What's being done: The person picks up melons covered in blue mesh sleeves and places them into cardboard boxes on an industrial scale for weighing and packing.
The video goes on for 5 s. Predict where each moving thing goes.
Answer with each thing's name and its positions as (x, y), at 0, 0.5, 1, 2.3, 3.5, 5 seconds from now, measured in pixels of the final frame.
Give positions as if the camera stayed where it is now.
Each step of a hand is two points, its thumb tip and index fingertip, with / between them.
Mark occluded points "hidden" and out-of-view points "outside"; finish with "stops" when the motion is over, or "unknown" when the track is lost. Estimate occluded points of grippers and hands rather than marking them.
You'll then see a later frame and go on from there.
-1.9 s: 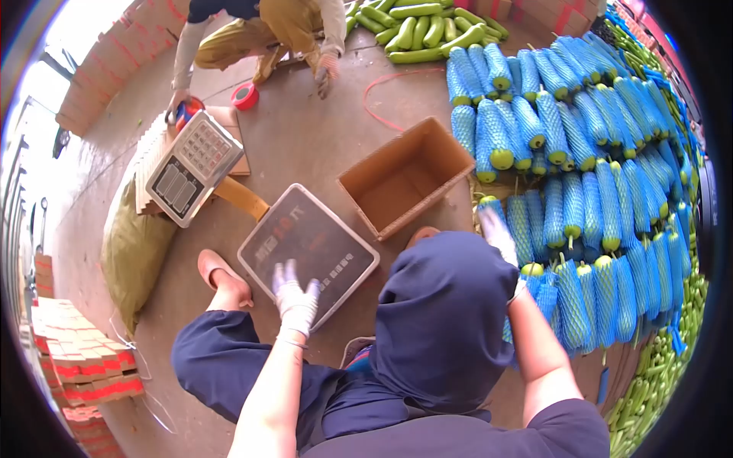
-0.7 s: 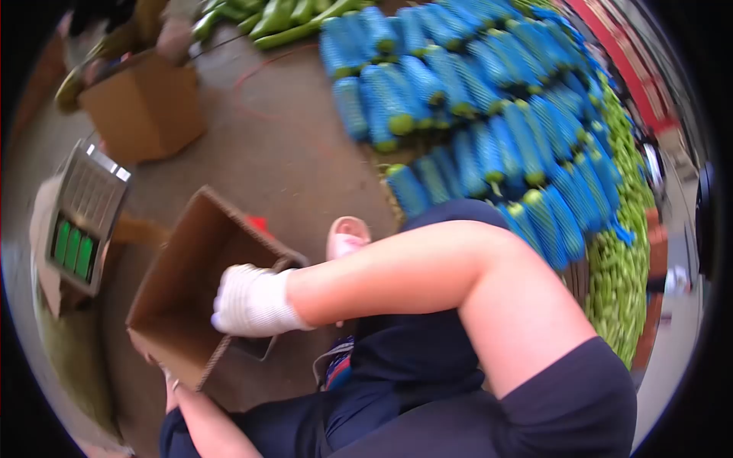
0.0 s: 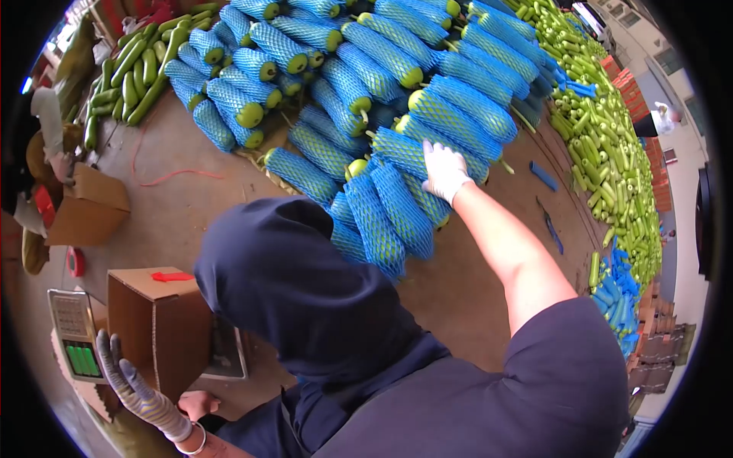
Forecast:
open cardboard box with red tape: (158, 330) (158, 330) (158, 330) (158, 330) (158, 330) (161, 347)
melon in blue mesh sleeve: (415, 158) (349, 193) (105, 364) (204, 328) (202, 336) (202, 336)
melon in blue mesh sleeve: (470, 106) (470, 106) (470, 106) (461, 119) (117, 378) (163, 332)
left hand: (118, 363)/(98, 340) (245, 264)/(281, 212) (101, 381)/(102, 355) (210, 337)/(189, 313) (167, 403)/(144, 380) (187, 373)/(164, 333)
right hand: (427, 184)/(429, 144) (431, 184)/(369, 169) (452, 134)/(457, 108) (460, 132)/(462, 106) (99, 355)/(120, 358) (196, 352)/(180, 352)

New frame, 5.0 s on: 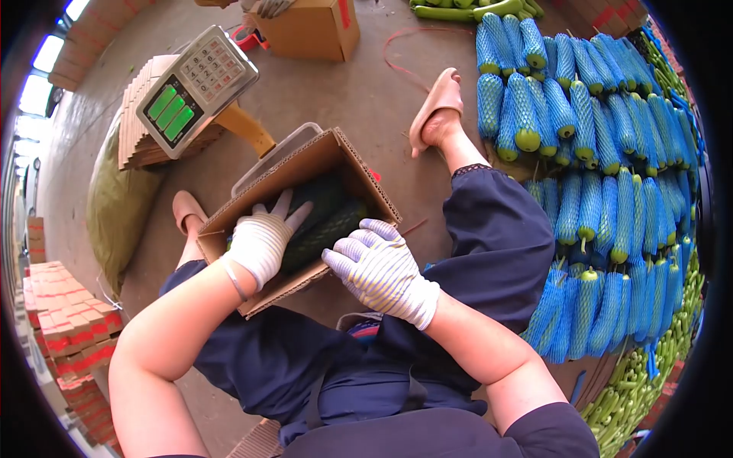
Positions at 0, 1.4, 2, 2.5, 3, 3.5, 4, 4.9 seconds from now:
open cardboard box with red tape: (300, 220) (294, 212) (307, 209) (300, 200) (300, 200) (322, 200) (314, 197) (310, 195)
melon in blue mesh sleeve: (307, 204) (248, 216) (334, 188) stops
melon in blue mesh sleeve: hidden hidden hidden hidden hidden (610, 308) (600, 317) (559, 318)
left hand: (281, 253)/(304, 203) (225, 255)/(223, 227) (237, 250)/(222, 219) (207, 219)/(202, 198) (326, 255)/(311, 196) (331, 269)/(329, 224) (313, 260)/(312, 212) (322, 271)/(306, 218)
right hand: (345, 273)/(329, 257) (279, 248)/(258, 225) (262, 230)/(270, 223) (287, 188)/(288, 154) (584, 299)/(610, 281) (600, 315)/(624, 314) (602, 326)/(606, 314) (600, 241)/(615, 242)

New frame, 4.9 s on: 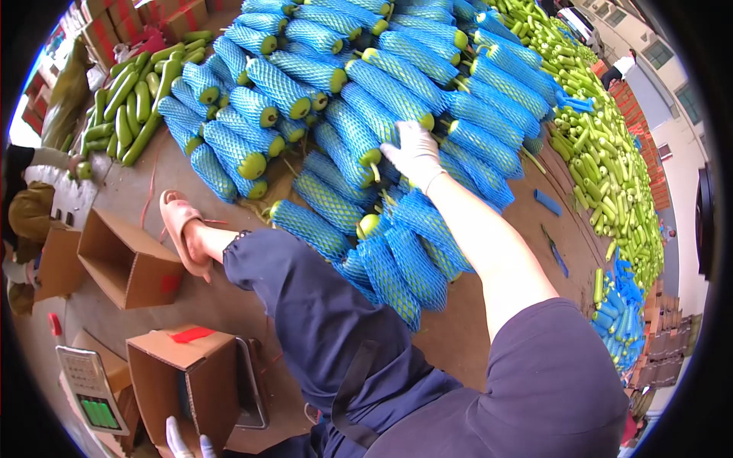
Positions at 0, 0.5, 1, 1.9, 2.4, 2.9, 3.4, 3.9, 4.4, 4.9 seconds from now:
melon in blue mesh sleeve: hidden hidden hidden (409, 22) (196, 326) (218, 364) (210, 367) (207, 373) (212, 376) (217, 380)
melon in blue mesh sleeve: (450, 197) (450, 197) (450, 197) (450, 197) (450, 193) (450, 189) (451, 186) (455, 182) (452, 194) (447, 208)
left hand: (204, 440)/(172, 422) (195, 437)/(164, 424) (189, 432)/(160, 419) (176, 441)/(145, 426) (200, 442)/(78, 420) (204, 407)/(173, 370) (186, 401)/(163, 381) (188, 405)/(168, 386) (173, 409)/(158, 390) (179, 422)/(160, 403)
right hand: (383, 147)/(399, 126) (399, 118)/(427, 116) (455, 170)/(460, 168) outside unknown

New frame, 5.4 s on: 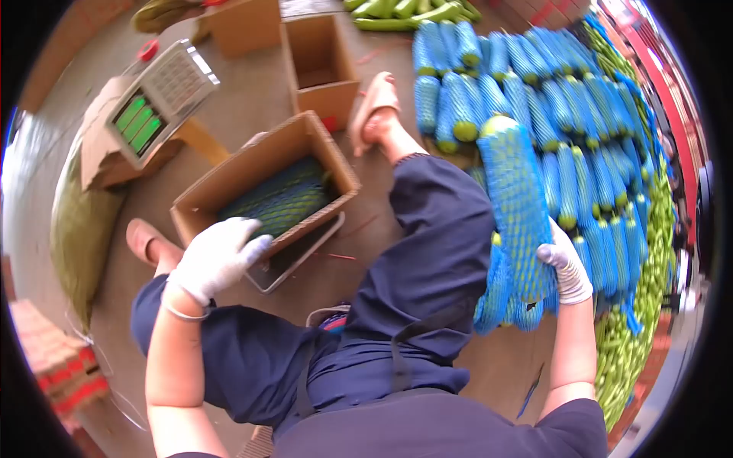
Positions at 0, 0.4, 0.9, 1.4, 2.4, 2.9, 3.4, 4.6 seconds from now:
melon in blue mesh sleeve: (515, 208) (252, 193) (215, 188) (227, 194) (507, 208) (501, 218) (506, 223) hidden
left hand: (263, 245)/(256, 228) (284, 274)/(265, 236) (282, 263)/(268, 229) (283, 250)/(269, 226) (191, 124)/(181, 99) (198, 107)/(182, 79) (275, 181)/(279, 155) (285, 212)/(274, 189)
right hand: (543, 252)/(519, 210) (299, 210)/(272, 163) (273, 171)/(250, 129) (277, 198)/(255, 162) (543, 213)/(489, 212) (541, 218)/(488, 207) (542, 228)/(486, 210) (544, 193)/(554, 185)

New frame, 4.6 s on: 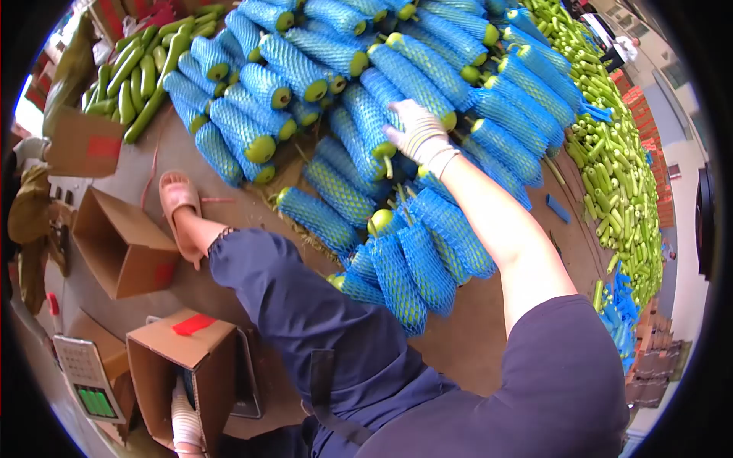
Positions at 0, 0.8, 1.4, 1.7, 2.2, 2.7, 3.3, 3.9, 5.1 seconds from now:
open cardboard box with red tape: (183, 378) (183, 378) (178, 389) (172, 395) (171, 395) (175, 386) (157, 426) outside hidden
open cardboard box with red tape: (124, 244) (124, 244) (124, 244) (124, 244) (124, 244) (124, 244) (124, 244) (120, 253) (193, 416)
melon in blue mesh sleeve: (389, 101) (297, 195) (171, 385) (167, 400) (161, 391) (161, 391) (161, 391) hidden hidden
left hand: (196, 388)/(180, 371) (197, 410)/(182, 396) (206, 429)/(207, 414) (207, 437)/(207, 429) (169, 442)/(164, 442) (171, 422)/(167, 421) outside outside (221, 447)/(198, 427)
right hand: (384, 131)/(390, 107) (281, 208)/(285, 202) (179, 401)/(145, 397) (164, 410)/(141, 399) (164, 349)/(148, 326) (165, 354)/(159, 337) (140, 424)/(139, 415) (145, 267)/(125, 257) (274, 194)/(277, 161)

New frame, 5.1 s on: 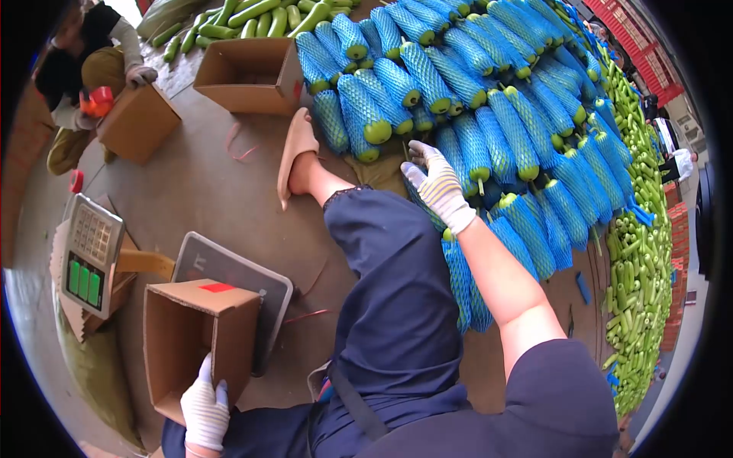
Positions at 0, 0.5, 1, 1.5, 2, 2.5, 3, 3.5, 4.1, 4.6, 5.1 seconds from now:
open cardboard box with red tape: (203, 343) (197, 328) (195, 338) (192, 330) (151, 358) (172, 343) (186, 302) (222, 281) (142, 335) (166, 376) (140, 376)
melon in blue mesh sleeve: (364, 109) (357, 109) (350, 134) (342, 127) (80, 335) (213, 328) hidden hidden (215, 338) stops
melon in blue mesh sleeve: hidden hidden hidden hidden hidden hidden (387, 187) (408, 194) (410, 146) (158, 399) (163, 351)
left hand: (222, 386)/(208, 355) (215, 379)/(205, 357) (220, 384)/(204, 358) (211, 380)/(185, 357) (129, 387)/(95, 322) (216, 366)/(200, 325) (230, 342)/(222, 317) (195, 352)/(187, 329) (208, 382)/(197, 367) (231, 389)/(223, 375) (192, 380)/(189, 366)
right hand: (402, 166)/(411, 143) (359, 137)/(378, 102) (364, 139)/(363, 160) (350, 132)/(346, 134) (211, 392)/(151, 328) (230, 342)/(226, 336) (213, 329)/(205, 315) (397, 197)/(421, 186) (426, 127)/(411, 127) (191, 387)/(143, 369) (226, 272)/(210, 248)

